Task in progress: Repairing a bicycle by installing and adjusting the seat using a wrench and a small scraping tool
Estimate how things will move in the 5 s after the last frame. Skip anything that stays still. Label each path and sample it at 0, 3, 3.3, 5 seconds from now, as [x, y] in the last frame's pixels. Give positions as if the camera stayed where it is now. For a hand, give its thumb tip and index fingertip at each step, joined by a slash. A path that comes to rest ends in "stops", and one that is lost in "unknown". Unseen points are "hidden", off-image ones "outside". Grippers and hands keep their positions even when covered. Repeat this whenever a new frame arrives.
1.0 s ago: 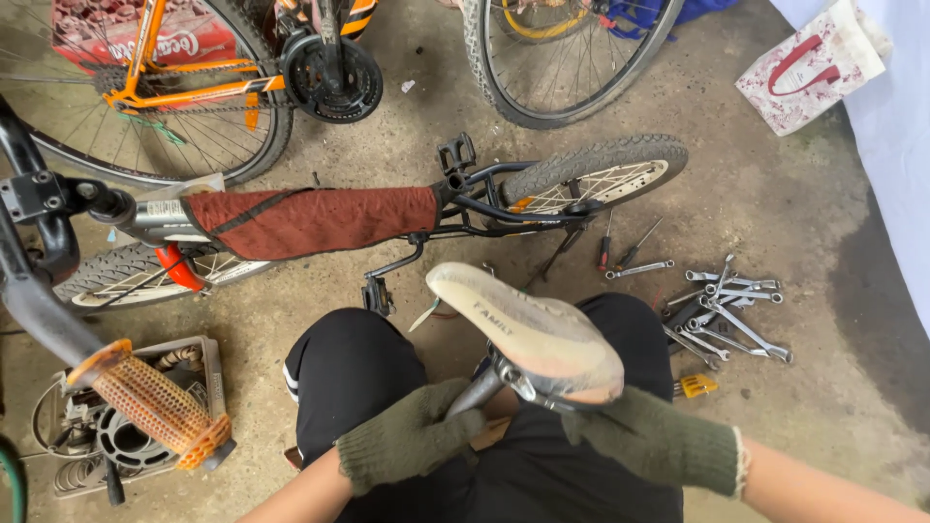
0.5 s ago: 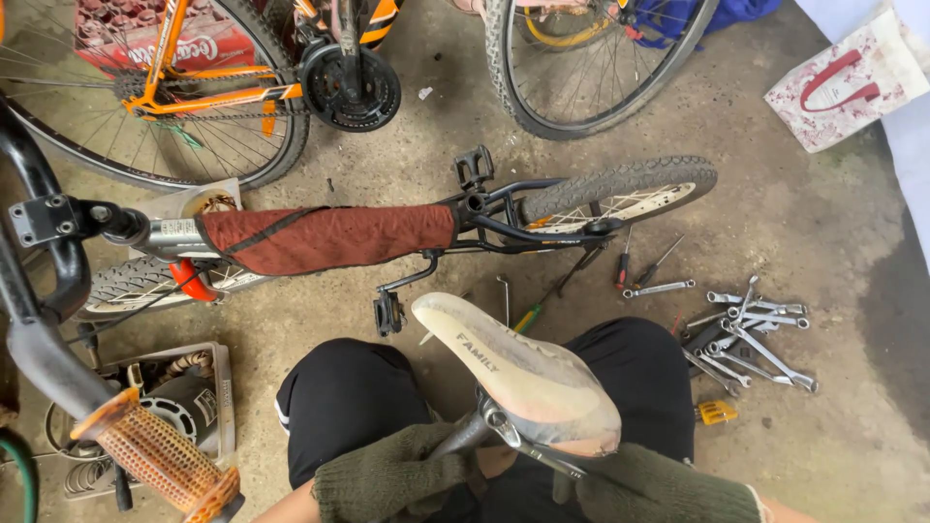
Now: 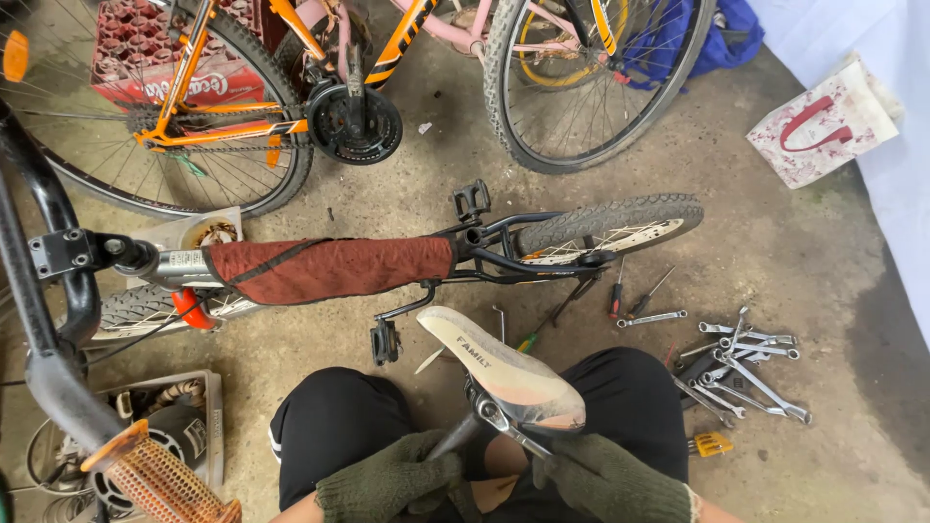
beige bicycle saddle with seat post: [506, 373] [516, 315] [515, 307] [471, 423]
silver angled socket wrench: [519, 436] [541, 387] [541, 390] [508, 403]
left hand: [454, 467]/[450, 477] [470, 398]/[460, 425] [475, 396]/[467, 413] [321, 344]/[386, 394]
right hand: [560, 477]/[534, 467] [587, 439]/[575, 427] [589, 459]/[577, 441] [635, 401]/[605, 435]

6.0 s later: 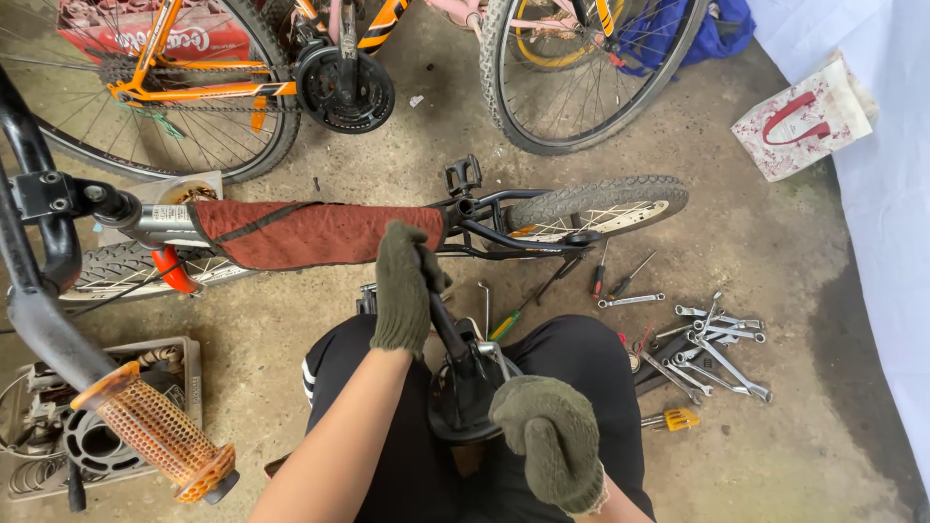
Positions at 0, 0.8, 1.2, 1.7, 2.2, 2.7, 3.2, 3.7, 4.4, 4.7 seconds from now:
beige bicycle saddle with seat post: [465, 385] [471, 371] [471, 361] [460, 352] [470, 368] [468, 367] [471, 344] [440, 291] [493, 261] [472, 268]
silver angled socket wrench: [504, 370] [498, 358] hidden hidden hidden [509, 294] [544, 293] [508, 355] [551, 307] [545, 301]
left hand: [381, 237]/[415, 239] [463, 218]/[461, 241] [463, 221]/[460, 233] [464, 222]/[461, 249] [457, 223]/[454, 246] [460, 215]/[462, 235] [476, 228]/[469, 253] [501, 354]/[483, 347] [409, 311]/[447, 332] [462, 348]/[462, 333]
right hand: [533, 500]/[511, 502] [476, 505]/[454, 500] unknown

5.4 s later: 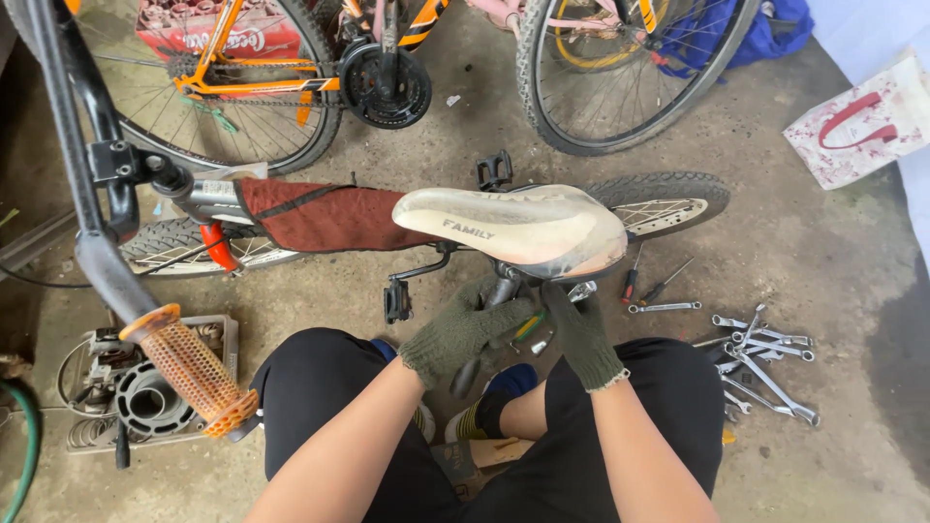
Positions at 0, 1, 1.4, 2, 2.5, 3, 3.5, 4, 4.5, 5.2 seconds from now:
beige bicycle saddle with seat post: [516, 232] [588, 140] [608, 150] [600, 155] [583, 162] [573, 159] [566, 163] [565, 163] [558, 166] [557, 169]
silver angled socket wrench: [564, 312] [565, 256] [574, 263] [588, 260] [576, 266] [582, 264] [558, 275] [577, 262] [555, 272] [571, 287]
left hand: [520, 308]/[525, 299] [506, 202]/[501, 162] [477, 228]/[491, 197] [505, 209]/[503, 201] [508, 218]/[488, 199] [508, 216]/[506, 194] [498, 220]/[511, 207] [494, 220]/[484, 184] [502, 226]/[502, 199] [546, 226]/[539, 187]
right hand: [550, 265]/[546, 293] [656, 174]/[644, 158] [672, 194]/[675, 167] [650, 197]/[636, 185] [640, 199]/[611, 186] [640, 183]/[627, 181] [633, 188]/[627, 202] [631, 178]/[621, 178] [629, 179]/[619, 188] [623, 231]/[593, 216]

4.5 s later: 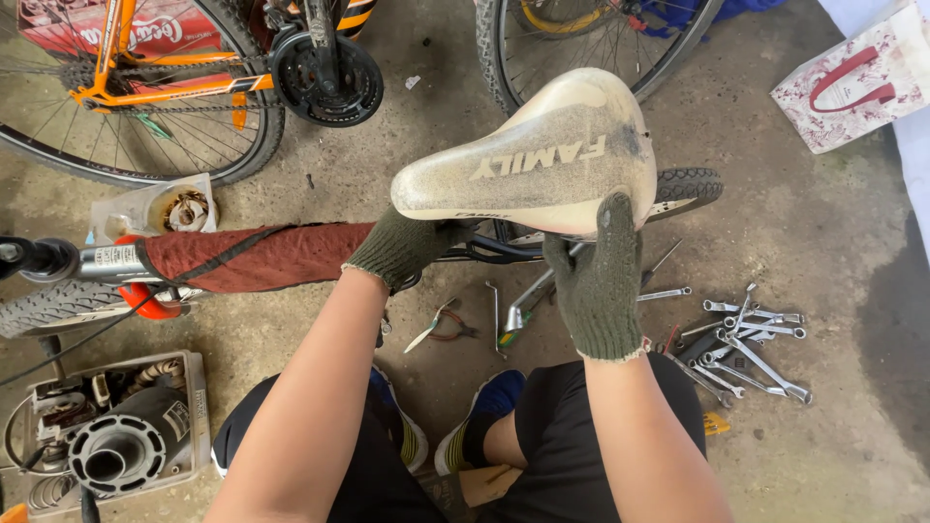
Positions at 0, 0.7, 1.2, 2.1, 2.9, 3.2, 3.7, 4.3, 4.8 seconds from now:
silver angled socket wrench: [541, 285] [560, 297] [557, 316] [557, 303] [527, 279] [517, 284] [498, 303] [531, 320] [551, 331]
left hand: [477, 227]/[475, 194] [527, 228]/[515, 184] [518, 224]/[505, 202] [526, 194]/[514, 206] [455, 260]/[451, 207] [453, 278]/[451, 229] [409, 327]/[402, 295] [404, 334]/[398, 304] [395, 317]/[388, 288]
right hand: [621, 177]/[608, 178] [616, 232]/[580, 213] [596, 231]/[581, 233] [547, 232]/[530, 242] [539, 244]/[528, 242] [506, 253]/[512, 249] [486, 275]/[491, 281] [490, 312]/[504, 316] [493, 337]/[504, 338]

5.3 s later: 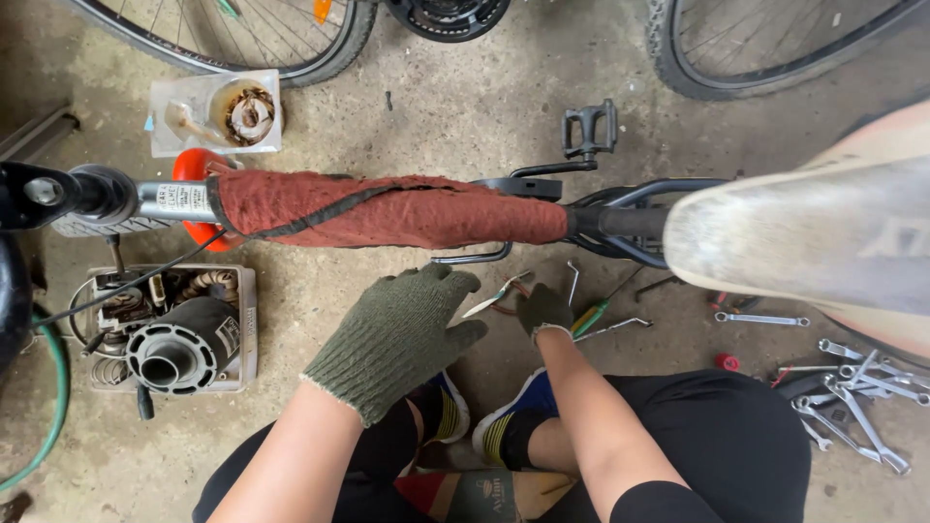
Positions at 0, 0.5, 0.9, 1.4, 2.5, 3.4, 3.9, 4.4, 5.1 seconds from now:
small curved silver lever tool: [491, 301] [491, 301] hidden hidden [442, 225] outside outside outside outside
left hand: [477, 328]/[463, 289] [427, 307]/[407, 288] [419, 303]/[412, 263] [411, 303]/[406, 259] [342, 265]/[332, 224] [471, 454]/[480, 387] [465, 462]/[499, 445] [472, 415]/[511, 391] [507, 427]/[513, 376]
right hand: [513, 292]/[532, 298] [493, 283]/[500, 271] [476, 271]/[484, 275] [458, 263]/[459, 263] [418, 223]/[426, 216] [468, 414]/[475, 392] [505, 505]/[502, 467] [505, 459]/[495, 416] [517, 455]/[514, 425]

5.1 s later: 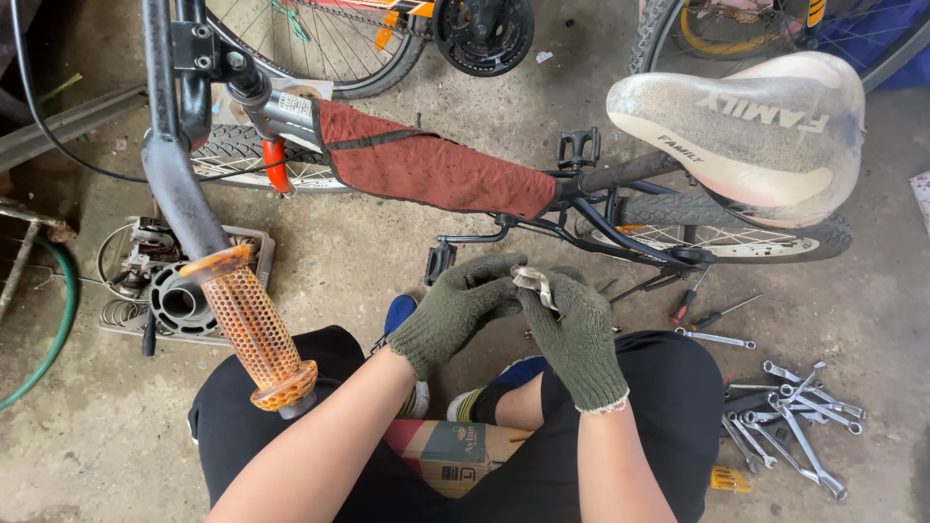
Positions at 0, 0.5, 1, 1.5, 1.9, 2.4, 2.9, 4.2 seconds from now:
small curved silver lever tool: [536, 285] [514, 283] [547, 269] [586, 255] [565, 267] [546, 334] [531, 346] [512, 362]
left hand: [518, 278]/[523, 260] [503, 278]/[514, 264] [489, 270]/[505, 254] [488, 264]/[501, 236] [501, 286]/[508, 261] [500, 325]/[504, 301] [493, 352]/[509, 342] [485, 345]/[499, 345]
right hand: [523, 297]/[525, 269] [502, 300]/[515, 274] [524, 289]/[545, 274] [551, 267]/[548, 260] [542, 298]/[540, 298] [547, 350]/[544, 354] [530, 400]/[533, 368] [515, 423]/[522, 373]

